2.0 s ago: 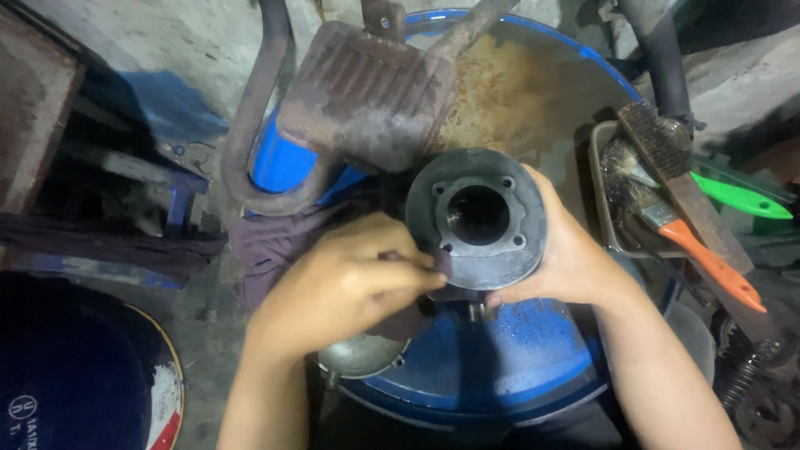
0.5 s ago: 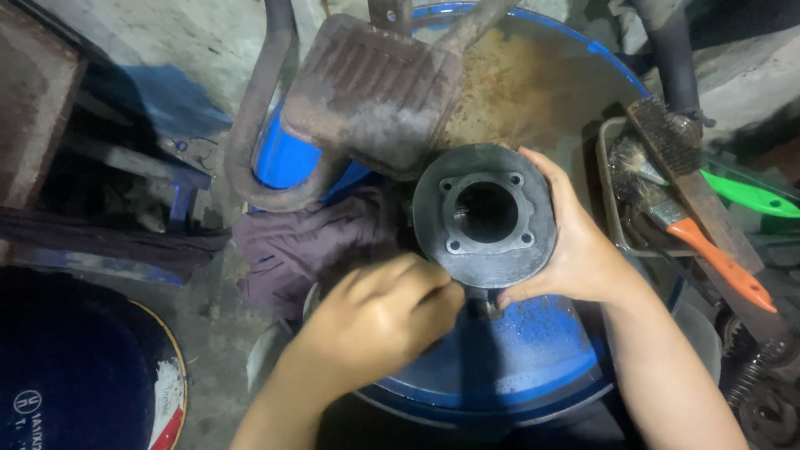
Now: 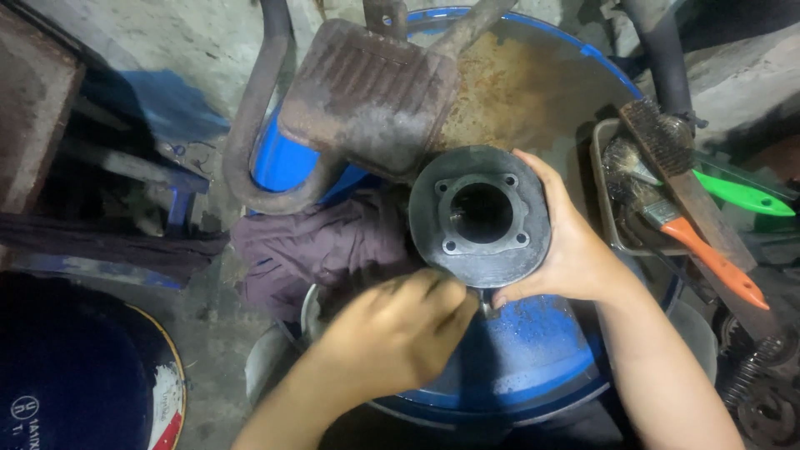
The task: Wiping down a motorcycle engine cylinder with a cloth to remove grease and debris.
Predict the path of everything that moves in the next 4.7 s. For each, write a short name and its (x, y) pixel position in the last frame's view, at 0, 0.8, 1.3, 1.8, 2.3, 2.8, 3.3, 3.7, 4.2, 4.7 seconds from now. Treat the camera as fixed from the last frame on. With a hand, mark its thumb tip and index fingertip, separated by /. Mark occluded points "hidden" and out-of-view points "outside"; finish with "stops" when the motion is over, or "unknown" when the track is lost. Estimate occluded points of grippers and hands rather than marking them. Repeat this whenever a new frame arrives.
left hand: (455, 317)/(467, 299) (444, 307)/(457, 295) (438, 309)/(451, 289) (436, 306)/(438, 290) (430, 299)/(438, 286) (432, 306)/(443, 285) (462, 303)/(467, 296) (461, 311)/(461, 313) (457, 302)/(459, 295) (440, 259)/(462, 249)
right hand: (502, 309)/(521, 153) (496, 306)/(519, 153) (497, 305)/(519, 153) (499, 299)/(522, 154) (494, 294)/(526, 150) (494, 292)/(525, 145) (501, 308)/(526, 147) (505, 316)/(531, 145) (512, 314)/(528, 147) (492, 298)/(523, 146)

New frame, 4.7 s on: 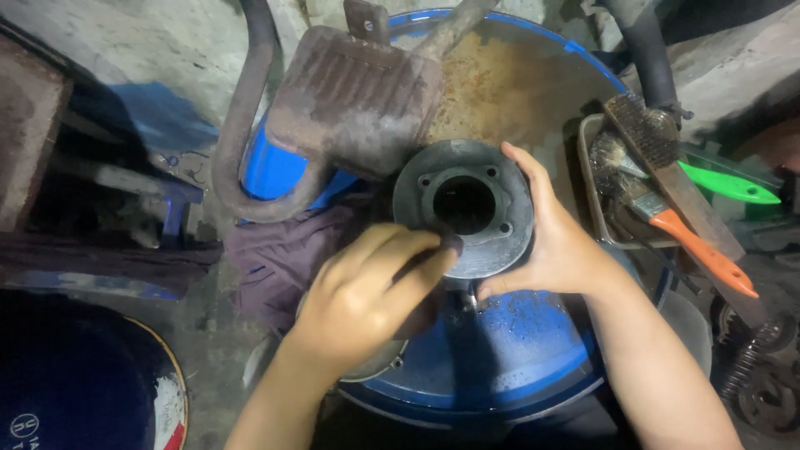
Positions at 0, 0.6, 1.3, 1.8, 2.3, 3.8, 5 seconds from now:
grey metal engine cylinder: (462, 211) (468, 212) (470, 216) (468, 212) (473, 235) (508, 211) (467, 212)
purple cloth rag: (294, 250) (384, 286) (381, 231) (377, 217) (299, 219) (320, 201) (351, 243)
left hand: (427, 261)/(448, 250) (416, 202)/(429, 192) (485, 148)/(492, 152) (480, 94)/(490, 89) (522, 176)/(526, 184) (484, 249)/(466, 291) (445, 154)/(441, 152)
right hand: (483, 297)/(507, 145) (487, 292)/(501, 148) (487, 291)/(494, 147) (488, 289)/(497, 144) (482, 287)/(491, 173) (488, 287)/(499, 154) (484, 291)/(488, 146)

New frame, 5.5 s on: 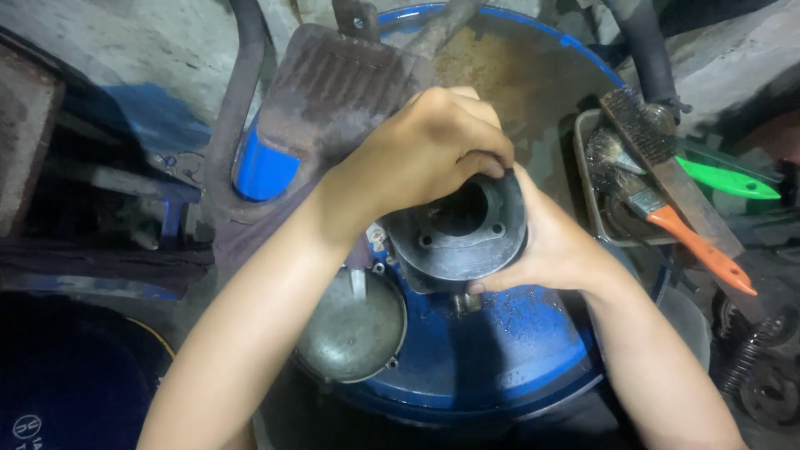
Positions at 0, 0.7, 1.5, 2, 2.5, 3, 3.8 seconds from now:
grey metal engine cylinder: (460, 219) (467, 225) (456, 213) (457, 214) (459, 214) (458, 215) (495, 198)
purple cloth rag: (269, 235) (279, 227) (271, 230) (352, 191) (381, 223) (363, 246) (278, 218)
left hand: (501, 161)/(501, 170) (492, 154)/(483, 177) (419, 264)/(426, 254) (399, 150)/(404, 140) (425, 230)/(430, 184) (463, 145)/(472, 124) (473, 252)/(483, 266)

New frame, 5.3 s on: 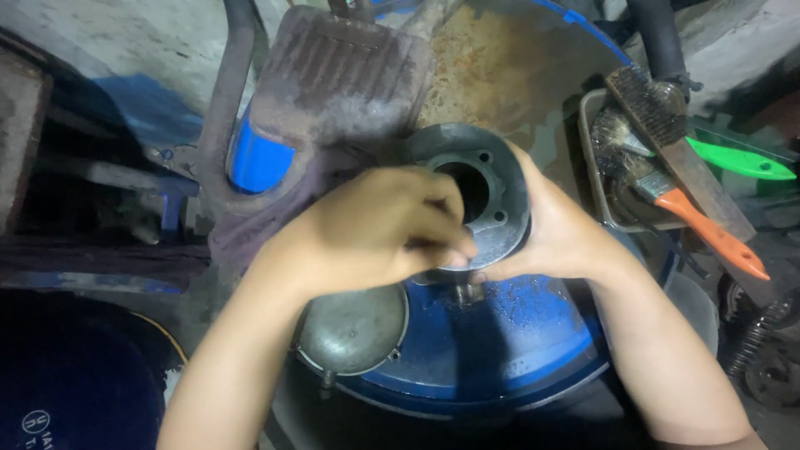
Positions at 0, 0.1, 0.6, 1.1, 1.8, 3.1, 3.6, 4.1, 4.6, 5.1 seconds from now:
grey metal engine cylinder: (475, 198) (466, 200) (457, 200) (458, 201) (459, 203) (460, 201) (457, 200) (460, 205) (460, 211) (461, 204)
purple cloth rag: (294, 200) (289, 201) (336, 229) (348, 238) (342, 241) (343, 229) (359, 212) (360, 227) (370, 228) (349, 243)
left hand: (455, 253)/(461, 268) (431, 259)/(443, 264) (432, 144)/(436, 144) (433, 152)/(442, 138) (421, 170)/(427, 163) (418, 159)/(415, 149) (406, 224)/(406, 213) (479, 131)/(475, 128) (505, 155)/(513, 153) (411, 179)/(414, 176)

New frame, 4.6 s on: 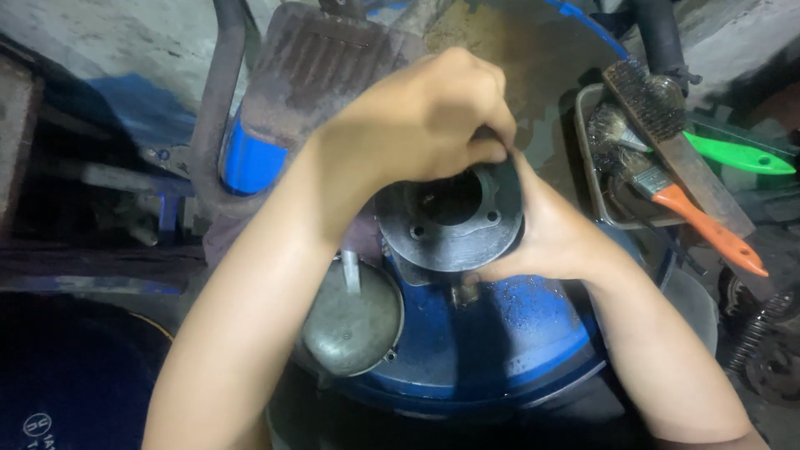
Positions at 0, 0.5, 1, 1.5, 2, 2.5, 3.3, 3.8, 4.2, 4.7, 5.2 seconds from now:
grey metal engine cylinder: (451, 210) (451, 203) (447, 200) (446, 200) (451, 201) (449, 198) (449, 200) (449, 201) (451, 202) (468, 229) (497, 243)
purple cloth rag: (360, 229) (338, 245) (344, 231) (356, 237) (369, 242) (367, 298) (337, 270) (343, 225) (321, 210) (292, 190) (310, 183)
left hand: (496, 153)/(504, 150) (399, 180)/(403, 176) (376, 214)/(387, 200) unknown
right hand: (466, 279)/(468, 144) (468, 283)/(472, 135) (468, 283)/(470, 133) (465, 282)/(463, 136) (469, 282)/(471, 136) (468, 283)/(474, 134) (468, 282)/(467, 134) (463, 287)/(467, 127) (467, 286)/(470, 131) (469, 283)/(472, 142) (471, 280)/(469, 152)

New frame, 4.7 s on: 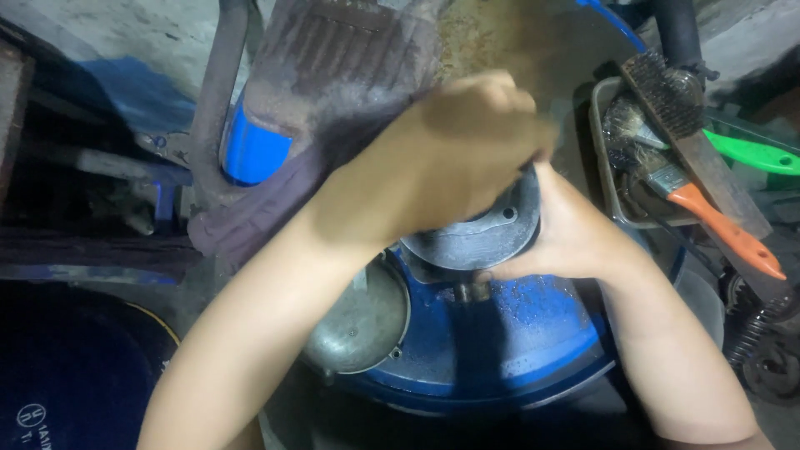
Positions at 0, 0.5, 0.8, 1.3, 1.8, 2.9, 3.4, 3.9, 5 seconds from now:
grey metal engine cylinder: (481, 225) (512, 240) (506, 193) (471, 191) (467, 194) stops
purple cloth rag: (300, 181) (320, 173) (335, 161) (332, 161) (309, 172) (319, 203) (313, 196) (305, 185) (355, 227)
left hand: (503, 146)/(528, 158) (514, 202)/(484, 240) (502, 266)/(451, 291) (438, 268)/(436, 279) (400, 266)/(409, 251) (442, 284)/(430, 303) (402, 286)/(408, 274) (359, 257)/(365, 258) (403, 146)/(418, 146)

